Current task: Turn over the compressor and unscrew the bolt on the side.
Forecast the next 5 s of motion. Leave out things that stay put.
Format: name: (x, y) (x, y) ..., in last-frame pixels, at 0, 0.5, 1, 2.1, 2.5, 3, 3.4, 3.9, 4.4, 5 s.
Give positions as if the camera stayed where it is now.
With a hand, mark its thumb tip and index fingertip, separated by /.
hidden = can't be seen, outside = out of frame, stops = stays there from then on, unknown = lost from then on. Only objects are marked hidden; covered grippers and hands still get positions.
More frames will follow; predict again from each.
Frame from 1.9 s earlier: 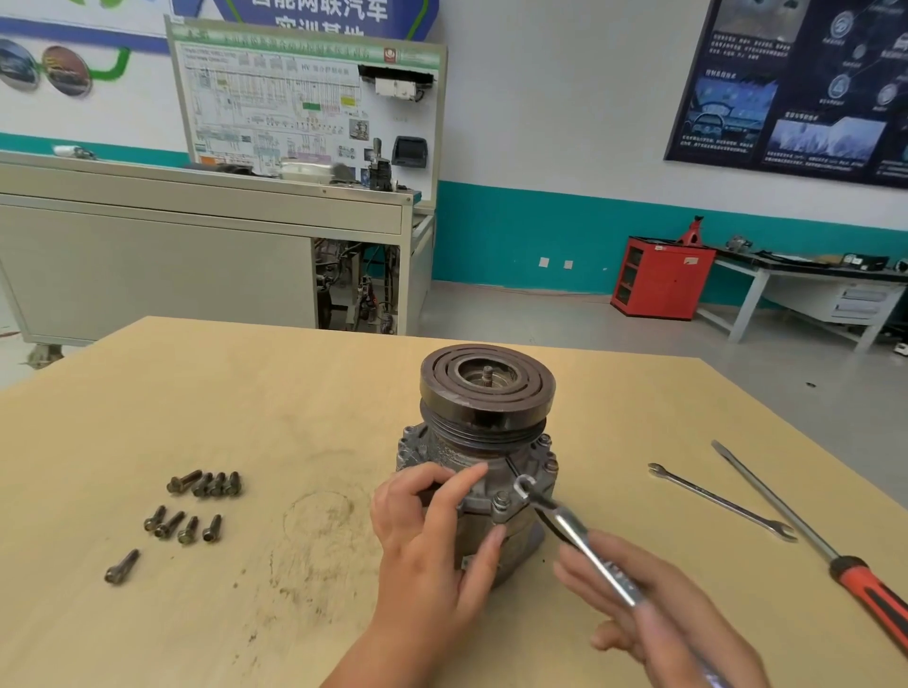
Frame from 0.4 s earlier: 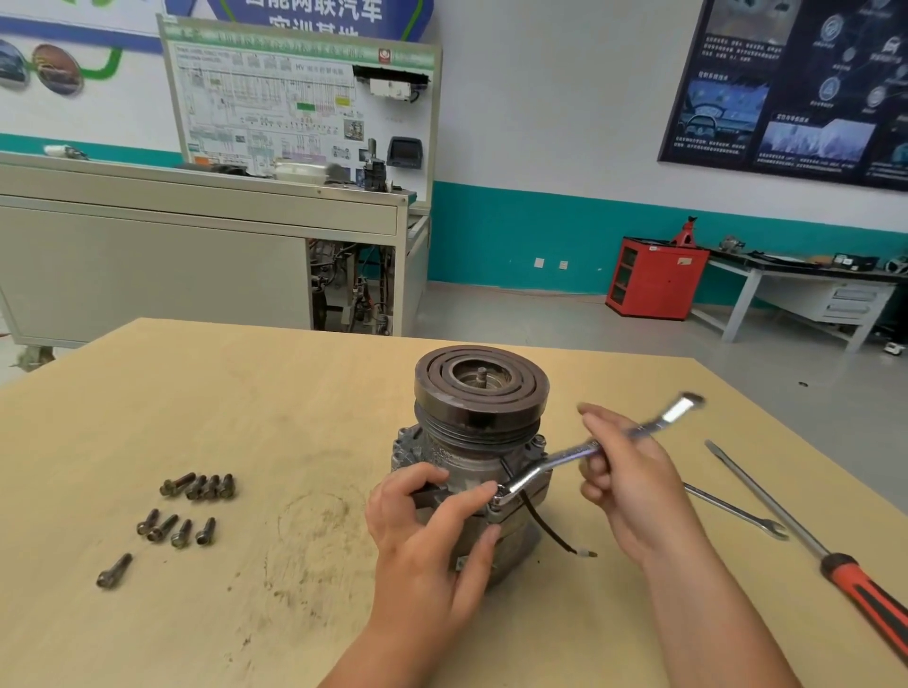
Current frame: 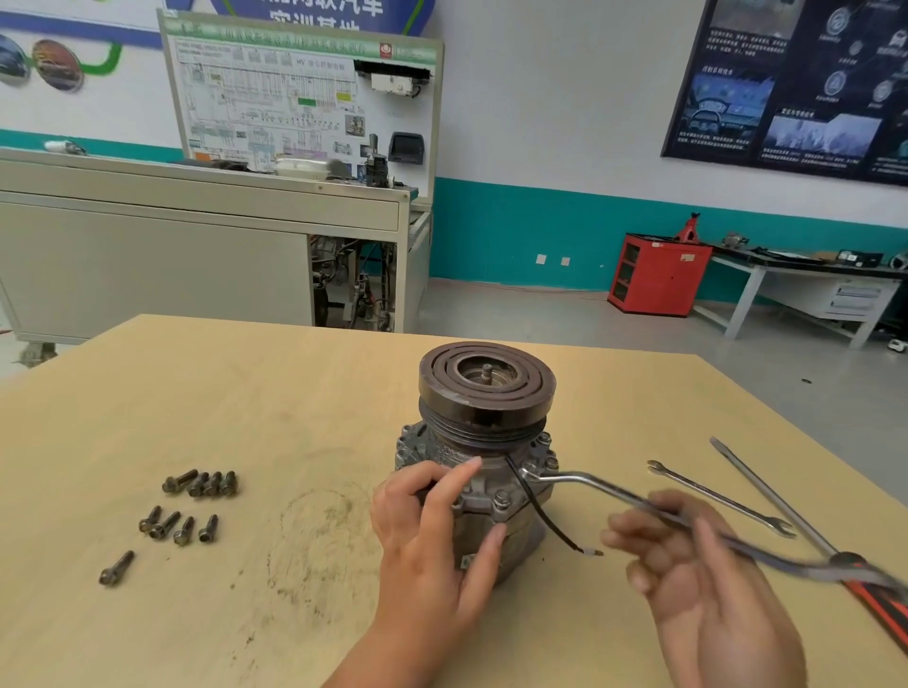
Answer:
long offset ring wrench: (702, 531) (663, 509) (685, 528) (648, 494) (675, 602) (666, 508) (652, 453) (679, 576) (646, 441) (679, 581)
left hand: (498, 518)/(474, 453) (500, 522)/(507, 484) (499, 520)/(475, 457) (499, 520)/(475, 452) (497, 520)/(484, 458) (499, 522)/(500, 475) (498, 519)/(480, 453) (498, 519)/(499, 469) (498, 519)/(482, 451) (497, 521)/(501, 468)
right hand: (697, 493)/(655, 513) (614, 481)/(600, 485) (676, 498)/(619, 500) (675, 488)/(636, 486) (659, 577)/(630, 571) (638, 482)/(618, 500) (661, 436)/(633, 438) (635, 520)/(609, 537) (662, 408)/(631, 423) (597, 535)/(596, 535)

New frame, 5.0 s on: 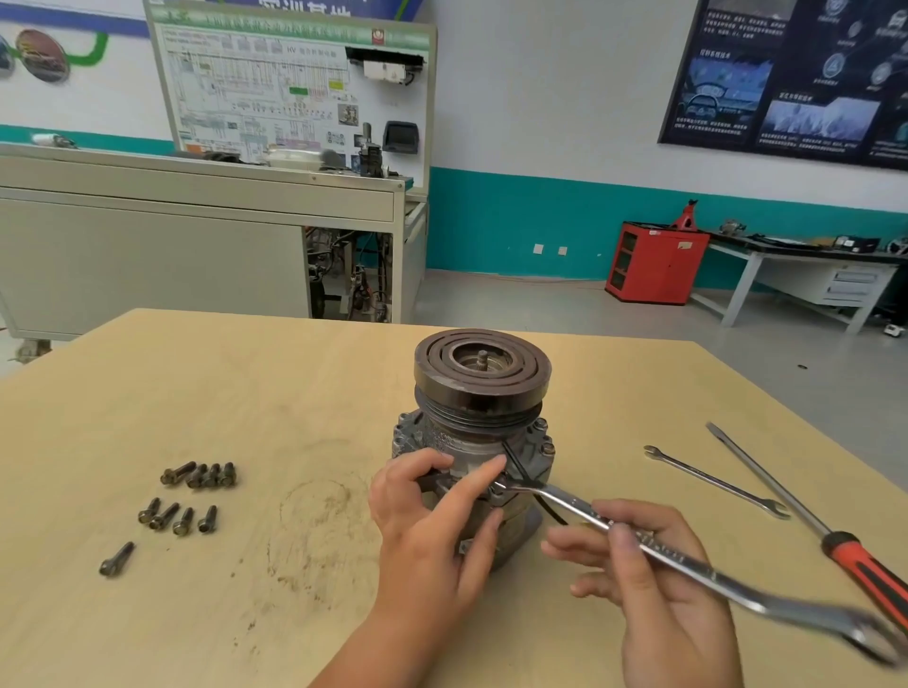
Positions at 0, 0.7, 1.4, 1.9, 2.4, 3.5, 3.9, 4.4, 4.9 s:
long offset ring wrench: (674, 559) (668, 546) (572, 414) (679, 567) (571, 424) (650, 580) (572, 412) (704, 561) (669, 580)
left hand: (494, 505)/(498, 453) (496, 506)/(483, 445) (493, 501)/(507, 466) (493, 501)/(485, 443) (495, 503)/(507, 470) (495, 501)/(493, 446) (492, 499)/(514, 464) (495, 504)/(481, 449) (495, 500)/(490, 444)
right hand: (593, 516)/(592, 517) (638, 533)/(603, 509) (576, 397)/(551, 397) (626, 535)/(599, 523) (574, 401)/(560, 419) (611, 574)/(594, 563) (569, 392)/(546, 397) (653, 505)/(625, 527) (670, 590)/(577, 522)

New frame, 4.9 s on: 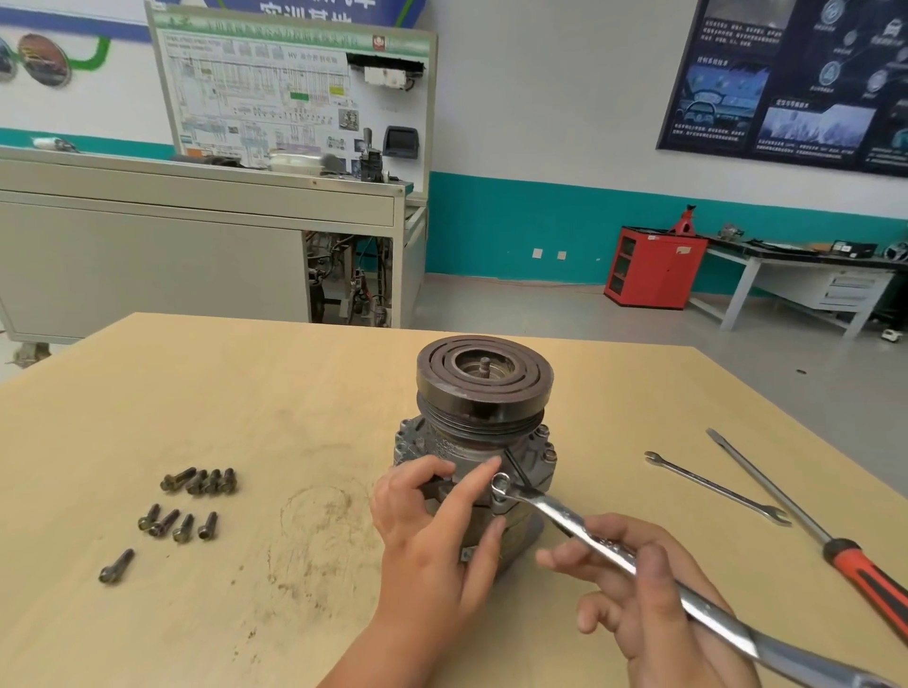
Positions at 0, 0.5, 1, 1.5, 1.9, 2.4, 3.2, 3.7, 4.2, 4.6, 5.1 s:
long offset ring wrench: (674, 590) (569, 410) (687, 576) (606, 432) (677, 478) (685, 555) (678, 587) (587, 407) (685, 556) (564, 416) (706, 525)
left hand: (498, 508)/(493, 452) (495, 509)/(508, 474) (497, 511)/(484, 450) (497, 511)/(500, 474) (499, 514)/(473, 445) (500, 517)/(498, 465) (498, 514)/(491, 449) (497, 515)/(505, 456) (498, 514)/(497, 454) (502, 519)/(515, 473) (689, 657)/(711, 628)
right hand: (677, 603)/(580, 530) (569, 379)/(548, 394) (666, 570)/(618, 546) (614, 419)/(590, 426) (684, 471)/(656, 468) (638, 524)/(624, 528) (674, 569)/(609, 543) (594, 375)/(567, 385) (621, 536)/(622, 524) (559, 402)/(545, 404) (681, 522)/(656, 495)

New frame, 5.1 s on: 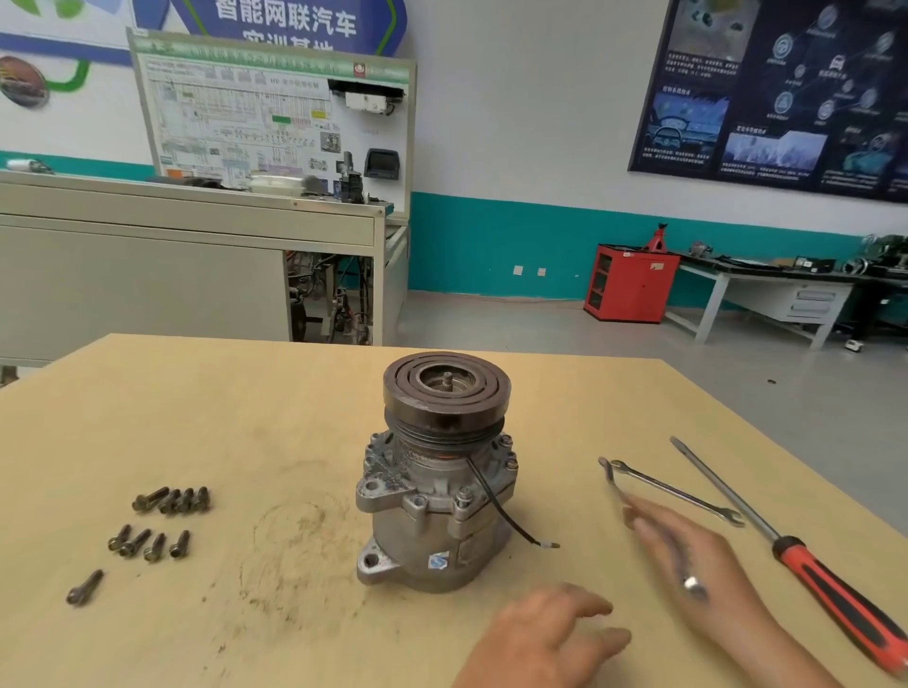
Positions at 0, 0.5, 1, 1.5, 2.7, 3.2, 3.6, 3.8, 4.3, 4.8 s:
long offset ring wrench: (651, 523) (606, 540) (544, 516) (544, 516) (544, 516) (544, 516) (544, 516) (544, 516) (613, 542) (504, 537)
short dark bolt: (463, 498) (463, 498) (468, 491) (467, 482) (123, 590) stops
left hand: (634, 648)/(656, 620) (629, 627)/(647, 567) (514, 595)/(448, 472) (535, 582)/(463, 461) (226, 589)/(212, 558) (388, 465)/(364, 432) (365, 432)/(357, 409) (390, 484)/(342, 424) (395, 478)/(340, 416) (402, 483)/(362, 421)
right hand: (638, 525)/(615, 500) (617, 534)/(574, 489) (449, 505)/(468, 498) (454, 491)/(457, 487) (230, 506)/(177, 483) (496, 423)/(461, 430) (549, 457)/(537, 444) (582, 500)/(612, 477) (592, 542)/(570, 525) (525, 498)/(518, 524)

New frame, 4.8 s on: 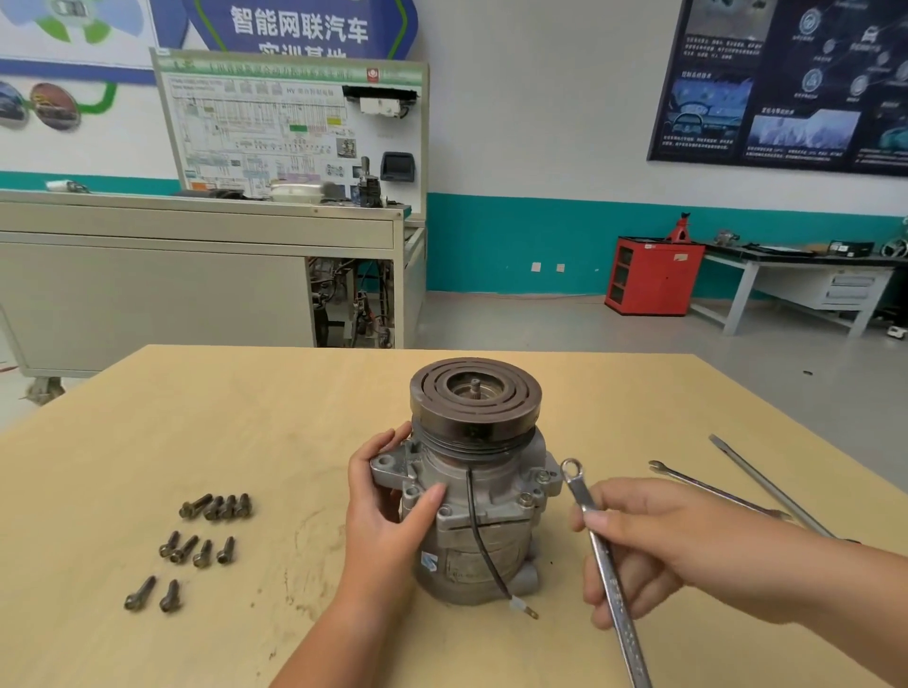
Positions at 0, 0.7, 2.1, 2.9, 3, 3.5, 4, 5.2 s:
long offset ring wrench: (607, 567) (604, 491) (553, 516) (484, 534) (491, 537) (550, 470) (466, 552) (554, 566)
left hand: (444, 490)/(400, 428) (474, 543)/(385, 413) (480, 536)/(406, 433) (483, 530)/(400, 424) (492, 538)/(384, 416) (486, 535)/(400, 430) (490, 532)/(397, 427) (485, 528)/(398, 427)
right hand: (572, 505)/(565, 531) (560, 488)/(579, 531) (576, 517)/(565, 541) (524, 501)/(522, 532) (523, 497)/(525, 532) (545, 475)/(578, 518) (535, 523)/(536, 555) (540, 495)/(550, 534)

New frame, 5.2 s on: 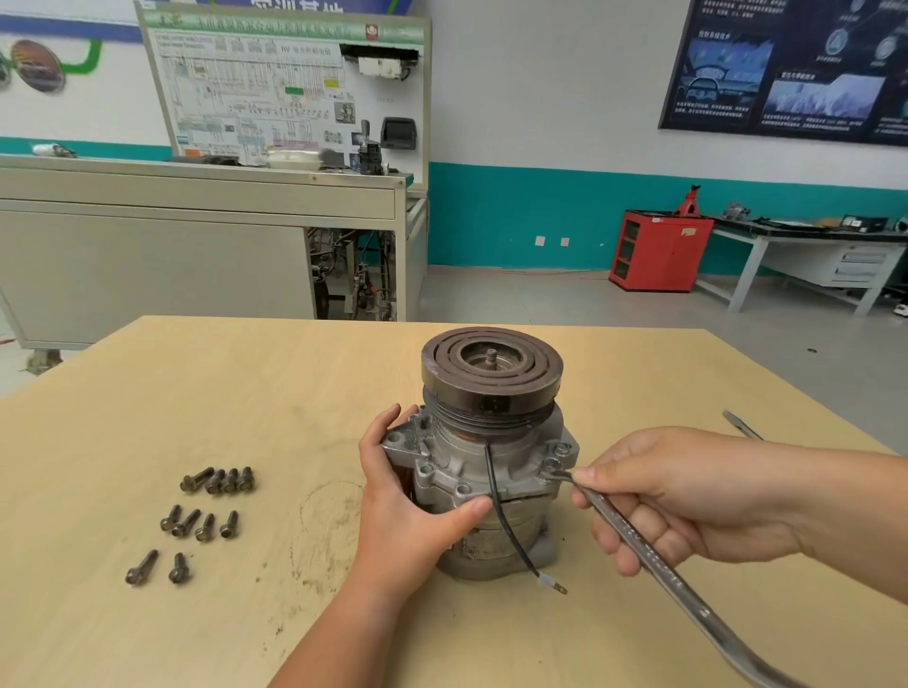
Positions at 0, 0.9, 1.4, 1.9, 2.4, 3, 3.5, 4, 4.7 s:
long offset ring wrench: (667, 577) (637, 569) (719, 504) (653, 569) (618, 436) (659, 583) (652, 461) (655, 583) (675, 558)
left hand: (501, 505)/(408, 400) (498, 506)/(408, 399) (494, 508)/(408, 400) (494, 509)/(410, 402) (489, 504)/(407, 400) (489, 501)/(404, 399) (492, 504)/(398, 391) (518, 539)/(422, 395) (513, 509)/(424, 378)
right hand: (561, 472)/(572, 512) (576, 481)/(584, 522) (578, 468)/(618, 506) (572, 476)/(586, 513) (581, 446)/(599, 468) (560, 482)/(570, 518) (612, 463)/(632, 484) (550, 474)/(563, 518) (574, 438)/(583, 477)

